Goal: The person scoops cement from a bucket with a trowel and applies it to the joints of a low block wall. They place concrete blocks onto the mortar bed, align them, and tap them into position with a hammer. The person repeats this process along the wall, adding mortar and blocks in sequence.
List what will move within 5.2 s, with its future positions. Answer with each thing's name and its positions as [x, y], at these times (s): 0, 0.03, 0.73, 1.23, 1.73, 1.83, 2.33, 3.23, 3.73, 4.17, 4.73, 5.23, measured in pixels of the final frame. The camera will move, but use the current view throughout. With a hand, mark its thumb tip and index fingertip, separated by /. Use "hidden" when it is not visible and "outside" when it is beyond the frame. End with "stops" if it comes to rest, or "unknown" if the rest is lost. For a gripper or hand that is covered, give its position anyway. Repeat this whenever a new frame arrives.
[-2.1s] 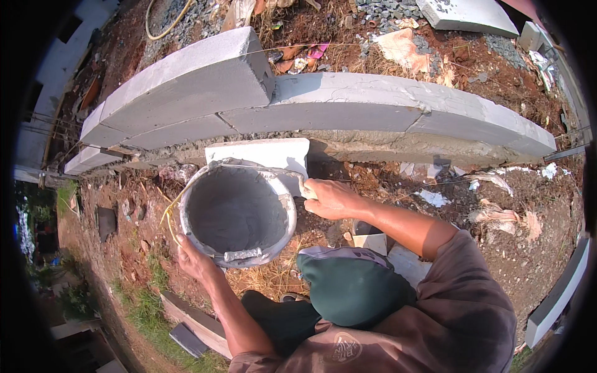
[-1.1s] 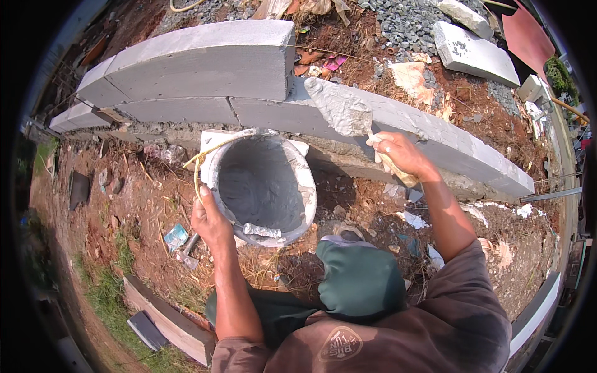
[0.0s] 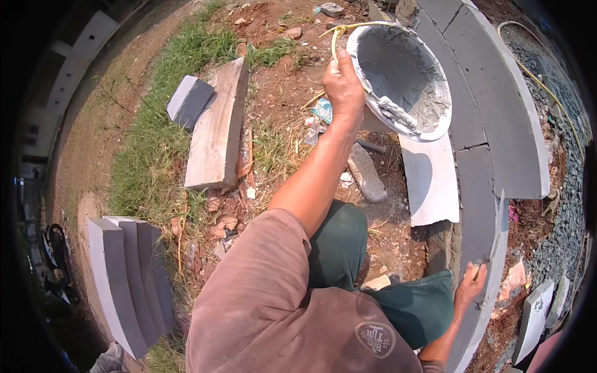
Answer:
pale plastic cement bucket: [399, 82] [386, 74] [327, 81] stops
trowel with wooden handle: [497, 238] [495, 222] [343, 104] stops
long gray concrete block: [112, 284] [112, 284] [112, 284] [112, 284] [112, 284] [113, 287] [118, 306] [133, 315] [114, 323] hidden hidden hidden
left hand: [342, 55]/[357, 71] [329, 54]/[345, 68] [244, 211]/[254, 225] outside [134, 314]/[157, 311] [132, 312]/[155, 307] [144, 335]/[160, 329] [152, 346]/[165, 334] [123, 338]/[144, 316] outside unknown
right hand: [468, 270]/[475, 268] [473, 257]/[481, 252] [389, 110]/[387, 104] [292, 193]/[313, 194] [104, 218]/[122, 196] [109, 222]/[126, 205] [113, 255]/[125, 247] [122, 319]/[120, 289] [104, 344]/[94, 291] unknown

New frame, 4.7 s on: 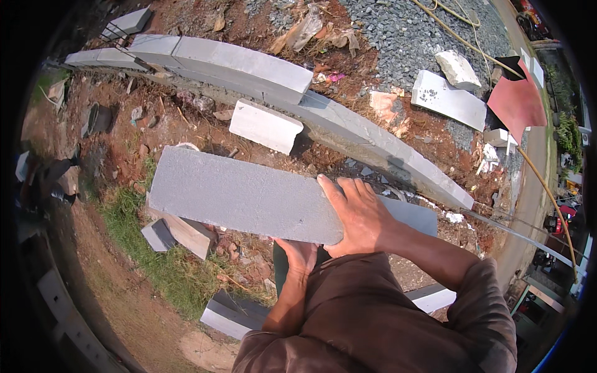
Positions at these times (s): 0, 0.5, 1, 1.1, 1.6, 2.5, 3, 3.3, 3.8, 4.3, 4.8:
long gray concrete block: [291, 205] [332, 218] [315, 207] [315, 207] [357, 130] [367, 112] [354, 117] [352, 113] [351, 110] stops
left hand: [270, 236]/[295, 213] [314, 226]/[333, 216] [305, 218]/[321, 209] [305, 217]/[322, 209] [357, 169]/[369, 172] [364, 129]/[377, 121] [352, 130]/[366, 119] [365, 126]/[367, 121] [307, 115]/[296, 115] unknown
right hand: [330, 250]/[326, 182] [365, 241]/[360, 181] [358, 227]/[346, 157] [359, 225]/[346, 158] [426, 166]/[418, 108] [399, 126]/[394, 94] [383, 132]/[380, 104] stops

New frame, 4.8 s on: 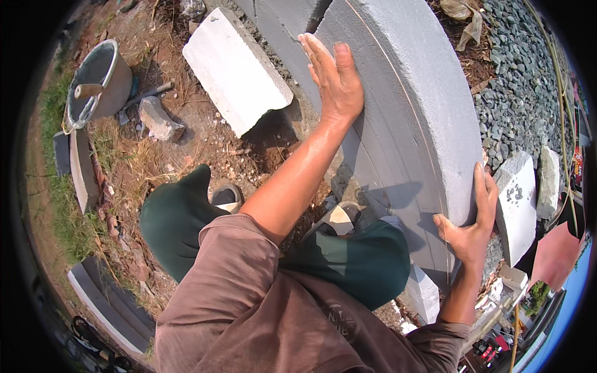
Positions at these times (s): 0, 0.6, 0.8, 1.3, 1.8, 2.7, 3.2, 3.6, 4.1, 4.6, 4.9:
long gray concrete block: [410, 121] [410, 112] [409, 109] [416, 111] [427, 143] [420, 143] [418, 134] stops
hatchet-style hammer with metal handle: [146, 95] [146, 95] [146, 95] [146, 95] [146, 95] [146, 95] [146, 95] [146, 95] [143, 97] [120, 124] [115, 136]
left hand: [348, 49]/[309, 38] [352, 51]/[312, 39] [344, 43]/[307, 33] [366, 38]/[310, 18] outside outside unknown
right hand: [438, 223]/[478, 168] [434, 220]/[479, 168] [434, 215]/[478, 162] [432, 223]/[475, 167] [443, 312]/[427, 308] [453, 286]/[453, 269] [450, 284]/[448, 267] [411, 286]/[400, 284] [406, 290]/[393, 289] [413, 246]/[399, 233] [241, 159]/[237, 166]

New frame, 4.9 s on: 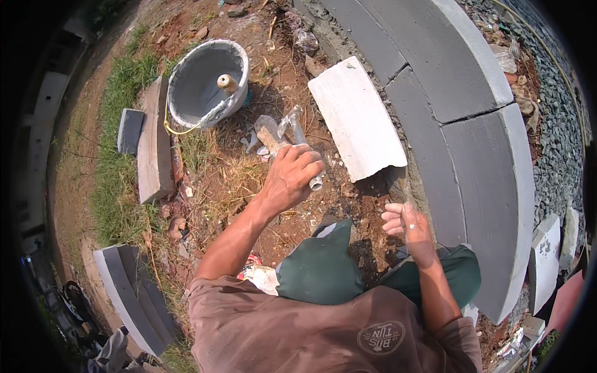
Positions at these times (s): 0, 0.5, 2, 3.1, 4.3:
hatchet-style hammer with metal handle: [301, 149] [579, 198] hidden [522, 368] [477, 321]
left hand: [307, 179]/[320, 167] [500, 183]/[530, 182] [521, 114]/[509, 102] [506, 235]/[533, 198] [502, 246]/[528, 229]
right hand: [406, 203]/[386, 208] [573, 182]/[553, 157] [512, 164]/[511, 162] [507, 368]/[507, 363] [464, 323]/[466, 318]

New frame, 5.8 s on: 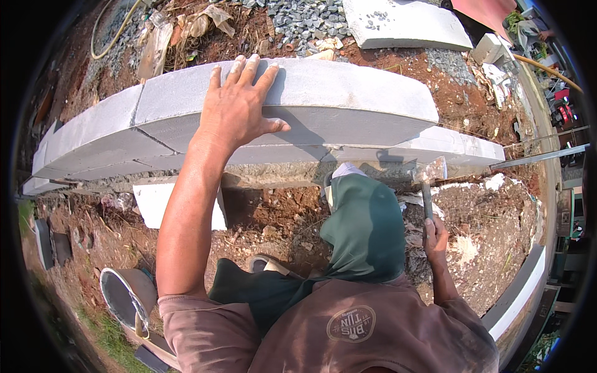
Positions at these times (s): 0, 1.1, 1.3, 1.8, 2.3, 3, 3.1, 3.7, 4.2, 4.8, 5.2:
hatchet-style hammer with metal handle: [427, 200] [284, 70] [268, 63] [193, 84] [202, 53] [207, 59] [219, 67] [226, 62] [227, 78] [234, 83] [243, 83]
left hand: [282, 129]/[273, 66] [222, 124]/[192, 80] [197, 128]/[156, 92] [185, 126]/[155, 92] [182, 125]/[153, 94] [180, 122]/[153, 96] [180, 123]/[152, 98] [177, 121]/[149, 94] [147, 127]/[133, 102] [160, 93]/[158, 84] [153, 101]/[147, 93]
right hand: [429, 220]/[426, 220] [331, 80]/[336, 76] [307, 76]/[309, 63] [234, 90]/[219, 57] [224, 73]/[215, 39] [228, 82]/[217, 51] [243, 98]/[231, 72] [238, 83]/[222, 54] [260, 94]/[251, 63] [267, 108]/[253, 74] [274, 115]/[272, 88]

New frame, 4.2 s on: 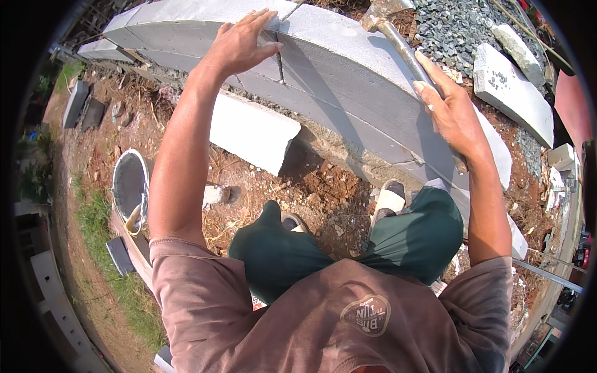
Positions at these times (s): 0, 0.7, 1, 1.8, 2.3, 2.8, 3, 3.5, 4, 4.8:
hatchet-style hammer with metal handle: [405, 53] [409, 61] [414, 67] [407, 63] [430, 72] stops
left hand: [276, 42]/[274, 12] [306, 21]/[304, 13] [298, 24]/[291, 14] [198, 157]/[194, 152] [200, 308]/[196, 308] [163, 342]/[169, 336] [94, 307]/[104, 302] outside [110, 320]/[116, 319] [163, 339]/[155, 323]
right hand: [417, 83]/[417, 54] [415, 96]/[415, 63] [414, 105]/[418, 83] [426, 92]/[430, 79] [451, 98]/[446, 92] [499, 290]/[496, 288] [488, 303]/[479, 308] [446, 328]/[444, 327] outside [128, 240]/[140, 233]

